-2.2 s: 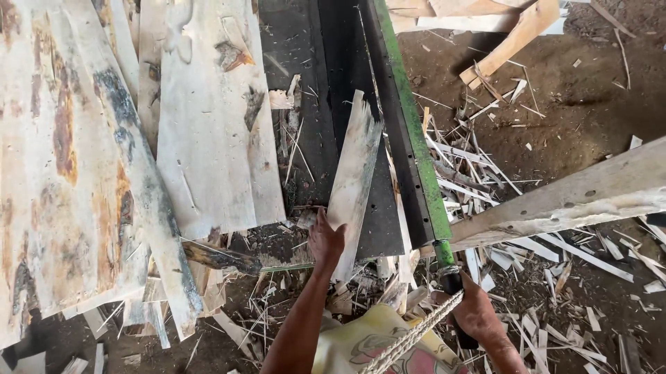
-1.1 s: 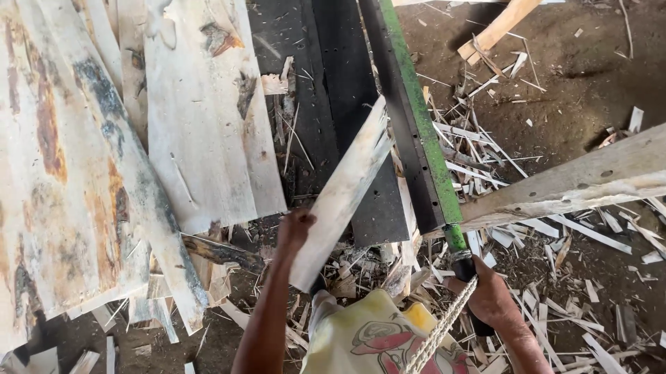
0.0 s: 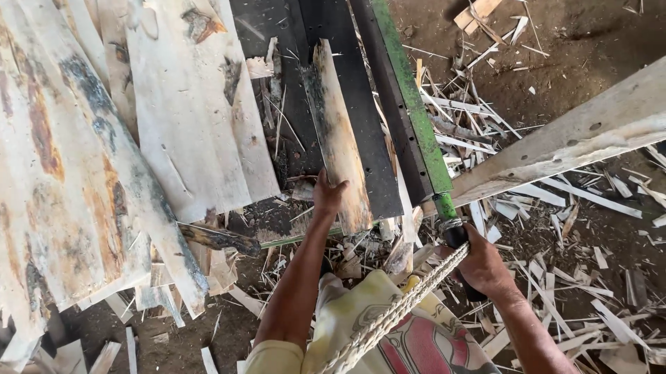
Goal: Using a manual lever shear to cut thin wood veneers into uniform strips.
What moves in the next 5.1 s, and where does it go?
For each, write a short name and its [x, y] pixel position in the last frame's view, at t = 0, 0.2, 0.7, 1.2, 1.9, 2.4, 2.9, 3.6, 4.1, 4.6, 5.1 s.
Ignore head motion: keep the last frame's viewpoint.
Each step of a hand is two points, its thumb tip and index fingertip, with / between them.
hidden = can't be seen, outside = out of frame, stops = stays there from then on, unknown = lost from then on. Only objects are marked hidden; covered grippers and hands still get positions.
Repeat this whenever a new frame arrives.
short wood veneer strip with dark stained edge: [338, 135] [345, 129] [362, 126] [365, 121] [354, 121] [315, 175] [296, 174] [300, 162] [303, 162] [302, 159] [310, 148]
green shear lever blade with black handle: [404, 93] [404, 89] [399, 86] [394, 94] [381, 99] [382, 89] [375, 95] [380, 91] [384, 87] [380, 100] [386, 86]
left hand: [343, 178]/[332, 175] [351, 178]/[328, 160] [362, 165]/[344, 145] [358, 164]/[345, 137] [356, 163]/[340, 142] [281, 187]/[283, 170] [290, 192]/[294, 209] [288, 176]/[291, 180] [298, 176]/[294, 176] [304, 174]/[301, 175] [295, 151]/[286, 145]
right hand: [440, 249]/[448, 240] [453, 252]/[451, 228] [440, 252]/[450, 230] [433, 250]/[444, 229] [418, 250]/[427, 236] [432, 255]/[438, 241] [426, 259]/[435, 241] [434, 257]/[444, 235] [438, 262]/[443, 238] [428, 255]/[428, 239] [431, 253]/[435, 242]

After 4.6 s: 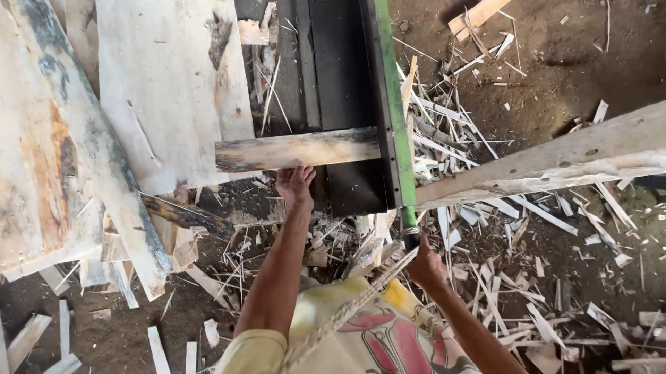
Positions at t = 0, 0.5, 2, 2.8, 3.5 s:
short wood veneer strip with dark stained edge: [300, 151] [312, 141] [341, 176] [254, 266] [222, 296]
green shear lever blade with black handle: [390, 99] [406, 86] [402, 79] stops
left hand: [300, 167]/[297, 168] [296, 142]/[286, 135] [349, 236]/[345, 227] [241, 285]/[237, 280] [192, 336]/[192, 329]
right hand: [419, 259]/[420, 243] [430, 259]/[433, 248] [428, 268]/[410, 266] [324, 296]/[319, 278] [294, 280]/[288, 268]

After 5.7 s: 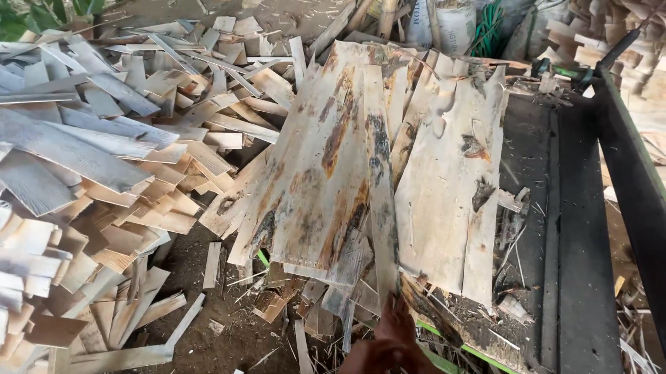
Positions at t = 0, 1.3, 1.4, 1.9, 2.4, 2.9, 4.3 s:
long wood veneer strip with dark blotch: hidden [491, 206] [526, 207] [548, 259] [574, 269] [592, 270] [601, 246]
green shear lever blade with black handle: [635, 166] [635, 166] [635, 166] [635, 166] outside outside outside
right hand: [377, 316]/[393, 280] outside outside outside outside outside outside

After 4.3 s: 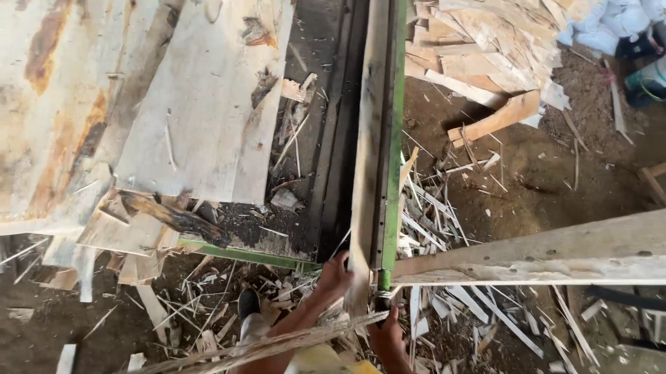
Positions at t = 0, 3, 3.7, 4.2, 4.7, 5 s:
long wood veneer strip with dark blotch: [368, 119] [365, 136] [368, 145] [367, 140] [373, 142] [373, 120]
green shear lever blade with black handle: [393, 119] [409, 116] [428, 121] [430, 122] [415, 124] [428, 115]
left hand: [348, 275]/[349, 252] [329, 265]/[328, 266] [346, 302]/[335, 272] [350, 290]/[345, 264] [363, 272]/[352, 243] [359, 260]/[349, 233]
right hand: [380, 318]/[387, 308] [399, 331]/[380, 324] [418, 335]/[424, 301] [423, 329]/[429, 302] [394, 331]/[413, 303] [416, 332]/[423, 296]

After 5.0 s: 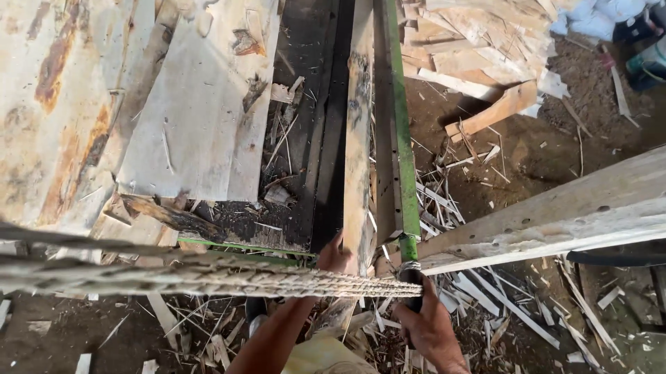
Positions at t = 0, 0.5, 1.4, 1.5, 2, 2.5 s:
long wood veneer strip with dark blotch: [358, 119] [356, 123] [356, 142] [361, 139] [345, 126] [207, 148]
green shear lever blade with black handle: [400, 109] [394, 125] [412, 146] stops
left hand: [350, 251]/[341, 226] [348, 251]/[339, 231] [348, 238]/[347, 235] [352, 244]/[351, 242] [351, 180]/[346, 176] [284, 186]/[283, 185]
right hand: [397, 308]/[405, 277] [399, 312]/[411, 286] [429, 301]/[405, 287] [379, 302]/[374, 286] [368, 335]/[369, 325] [433, 274]/[431, 263]

